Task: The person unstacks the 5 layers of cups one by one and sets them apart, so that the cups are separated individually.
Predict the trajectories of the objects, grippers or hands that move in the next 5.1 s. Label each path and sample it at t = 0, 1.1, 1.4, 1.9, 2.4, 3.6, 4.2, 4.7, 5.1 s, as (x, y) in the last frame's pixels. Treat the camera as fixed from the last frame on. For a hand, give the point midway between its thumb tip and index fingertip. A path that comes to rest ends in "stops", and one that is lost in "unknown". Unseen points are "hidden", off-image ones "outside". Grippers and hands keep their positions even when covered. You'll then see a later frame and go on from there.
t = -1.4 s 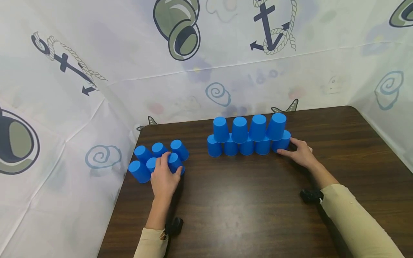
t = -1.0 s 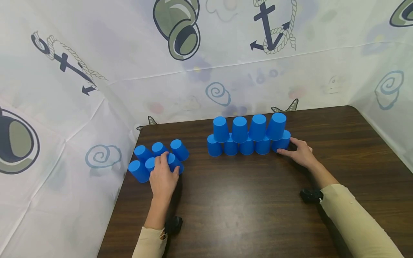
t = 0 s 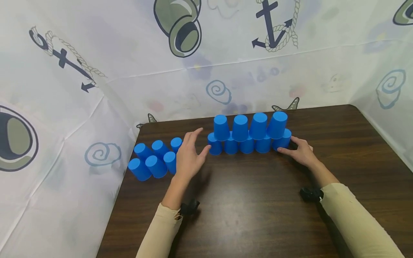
blue plastic cup: (221, 128) (218, 129) (198, 145) (136, 182) (131, 188) (133, 181) stops
left hand: (201, 138) (214, 123) (193, 139) (128, 174) (122, 183) (116, 165) (204, 146) (235, 124) (239, 123)

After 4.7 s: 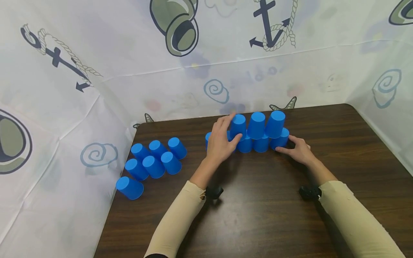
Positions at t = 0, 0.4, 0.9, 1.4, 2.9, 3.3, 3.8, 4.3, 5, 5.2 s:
blue plastic cup: (239, 126) (239, 127) (236, 127) (217, 147) (148, 184) stops
left hand: (233, 124) (237, 122) (234, 123) (213, 143) (140, 179) (141, 179) (141, 180) (147, 169) (231, 137) (245, 128)

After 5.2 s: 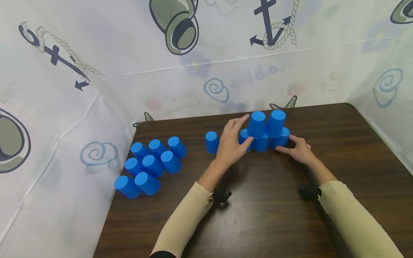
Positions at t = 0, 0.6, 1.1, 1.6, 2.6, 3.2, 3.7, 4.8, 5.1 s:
blue plastic cup: (257, 125) (259, 123) (255, 124) (224, 148) (165, 181) (166, 181) (165, 177) stops
left hand: (245, 127) (259, 119) (255, 119) (223, 141) (162, 177) (163, 176) (161, 170) (211, 137) (210, 136)

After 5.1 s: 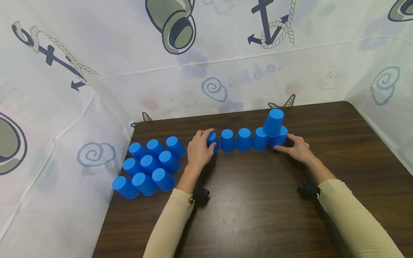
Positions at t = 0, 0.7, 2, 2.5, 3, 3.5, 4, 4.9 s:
blue plastic cup: (213, 141) (194, 146) stops
blue plastic cup: (227, 140) (227, 140) (227, 140) (230, 140) (222, 148) (191, 157) (190, 160) (190, 161)
left hand: (209, 136) (190, 139) (226, 136) (228, 137) (218, 141) (188, 150) (185, 154) (185, 153)

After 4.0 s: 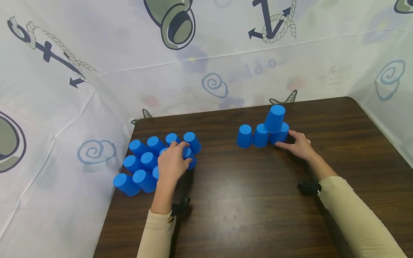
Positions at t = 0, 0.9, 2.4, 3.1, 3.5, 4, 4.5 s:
blue plastic cup: (245, 136) (245, 136) (245, 136) (232, 144) (215, 158) (190, 173) (185, 176)
left hand: (186, 151) (185, 151) (244, 133) (230, 139) (213, 152) (187, 167) (184, 170)

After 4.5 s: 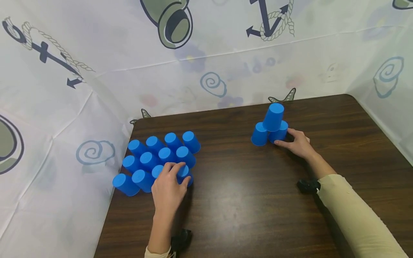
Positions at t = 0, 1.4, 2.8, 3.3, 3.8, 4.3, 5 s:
blue plastic cup: (274, 117) (274, 117) (277, 116) (277, 114) (258, 118) (213, 136) (211, 141)
left hand: (183, 170) (194, 161) (273, 116) (278, 113) (255, 113) (211, 130) (207, 135)

